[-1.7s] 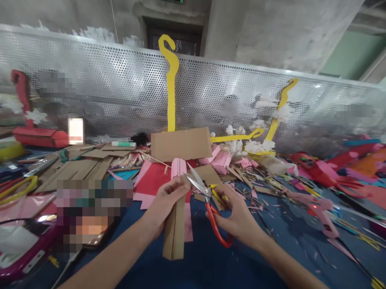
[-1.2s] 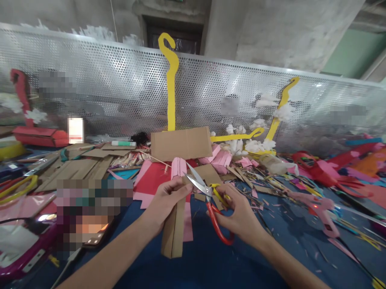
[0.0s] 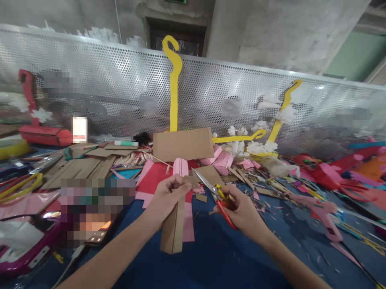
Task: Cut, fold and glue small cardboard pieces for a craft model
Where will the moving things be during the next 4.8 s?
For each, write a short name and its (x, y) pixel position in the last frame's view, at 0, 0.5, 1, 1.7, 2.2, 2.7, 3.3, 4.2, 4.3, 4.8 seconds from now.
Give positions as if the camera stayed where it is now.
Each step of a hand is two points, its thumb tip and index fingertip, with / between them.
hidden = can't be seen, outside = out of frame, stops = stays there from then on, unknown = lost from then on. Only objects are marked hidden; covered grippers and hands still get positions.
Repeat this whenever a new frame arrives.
red and yellow handled scissors: (217, 195) (218, 196) (219, 198) (218, 200) (218, 198) (218, 200) (228, 197) stops
long folded cardboard channel: (174, 221) (174, 217) (170, 214) (165, 212) (163, 213) (171, 228) (193, 216) (199, 210) (199, 209) (203, 213)
small cardboard hexagon: (189, 182) (190, 184) (189, 182) (187, 183) (189, 185) (199, 200) (221, 195) (211, 211) stops
left hand: (193, 184)/(184, 190) (193, 184)/(195, 191) (192, 183)/(196, 187) (189, 185)/(194, 188) (187, 187)/(187, 191) (196, 204)/(195, 211) (210, 221)/(209, 193) (209, 217)/(212, 198) (211, 217)/(209, 202) (213, 229)/(212, 204)
right hand: (212, 206)/(219, 199) (213, 205)/(219, 194) (213, 207)/(217, 199) (212, 208)/(220, 208) (215, 205)/(227, 210) (212, 205)/(208, 194) (225, 193)/(226, 190) (216, 206)/(217, 210) (217, 205)/(218, 210) (214, 205)/(215, 208)

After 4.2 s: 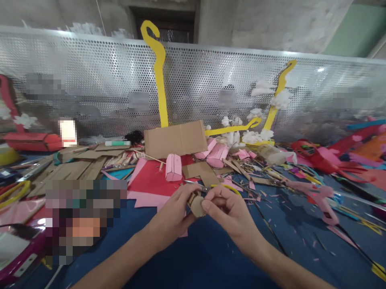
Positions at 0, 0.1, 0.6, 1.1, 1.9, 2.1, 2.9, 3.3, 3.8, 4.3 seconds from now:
long folded cardboard channel: (189, 206) (189, 205) (193, 208) (196, 204) (198, 200) (197, 200) (196, 191) (193, 188) (192, 194) (193, 191)
small cardboard hexagon: (198, 206) (198, 206) (198, 207) (203, 205) (202, 200) (202, 200) (202, 199) (202, 196) (203, 199) (203, 201)
left hand: (201, 212)/(203, 192) (202, 212)/(200, 197) (203, 223)/(202, 198) (197, 210)/(205, 194) (196, 206)/(200, 189) (196, 206)/(200, 190) (195, 203)/(198, 182) (193, 190)/(200, 195) (195, 195)/(205, 200) (196, 197)/(203, 199)
right hand: (202, 201)/(206, 204) (204, 200)/(207, 204) (202, 200)/(204, 202) (205, 198)/(208, 199) (215, 192)/(203, 193) (216, 189)/(204, 187) (207, 198)/(207, 196) (207, 196)/(209, 193) (208, 197)/(210, 195) (207, 200)/(210, 198)

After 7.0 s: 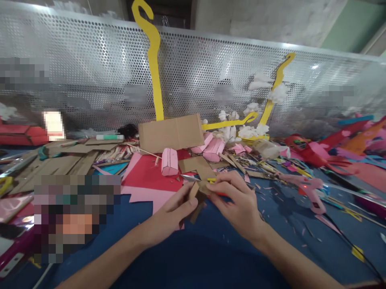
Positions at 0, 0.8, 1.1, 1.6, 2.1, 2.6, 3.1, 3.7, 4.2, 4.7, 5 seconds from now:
long folded cardboard channel: (195, 201) (195, 194) stops
small cardboard hexagon: (204, 188) (201, 191) (200, 198) (199, 194) stops
left hand: (199, 198)/(204, 186) (198, 202)/(199, 180) (196, 203)/(201, 182) (195, 201)/(199, 181) (198, 201)/(196, 187) (196, 201)/(195, 191) (192, 199)/(195, 190) (194, 200)/(194, 186) (191, 199)/(197, 187) stops
right hand: (212, 187)/(209, 191) (206, 190)/(209, 189) (203, 191)/(208, 196) (203, 191)/(208, 202) (204, 191)/(209, 200) (204, 191)/(209, 202) (203, 191)/(209, 202) (207, 188)/(206, 187) (205, 189)/(208, 190) stops

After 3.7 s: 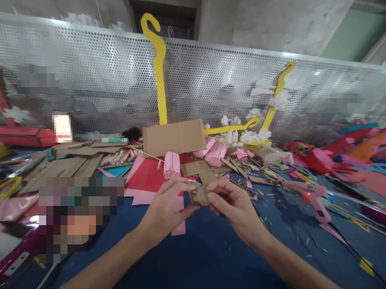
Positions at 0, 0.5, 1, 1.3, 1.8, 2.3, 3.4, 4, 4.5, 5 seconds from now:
right hand: (209, 192)/(208, 191) (207, 194)/(210, 195) (206, 195)/(211, 196) (206, 195)/(211, 197) (205, 195)/(208, 194) (214, 189)/(205, 188) (206, 195)/(209, 200) stops

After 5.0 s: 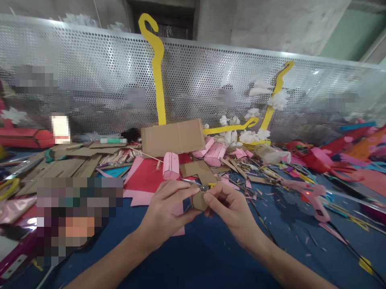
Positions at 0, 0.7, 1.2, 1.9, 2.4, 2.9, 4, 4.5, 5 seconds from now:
long folded cardboard channel: (196, 201) (191, 200) (177, 204) (179, 206) (187, 205) (202, 224) (206, 223) stops
small cardboard hexagon: (201, 201) (195, 197) (169, 174) (175, 179) (180, 181) (196, 195) stops
left hand: (198, 207)/(199, 192) (195, 207)/(197, 187) (161, 173)/(177, 180) (166, 178)/(186, 185) (175, 182)/(190, 185) (193, 194)/(204, 200) stops
right hand: (204, 194)/(207, 202) (215, 183)/(210, 194) (218, 180)/(213, 190) (213, 183)/(209, 190) (209, 187)/(203, 185) (203, 190)/(199, 192) (203, 190)/(201, 193) (203, 190)/(201, 192) (202, 190)/(201, 195)

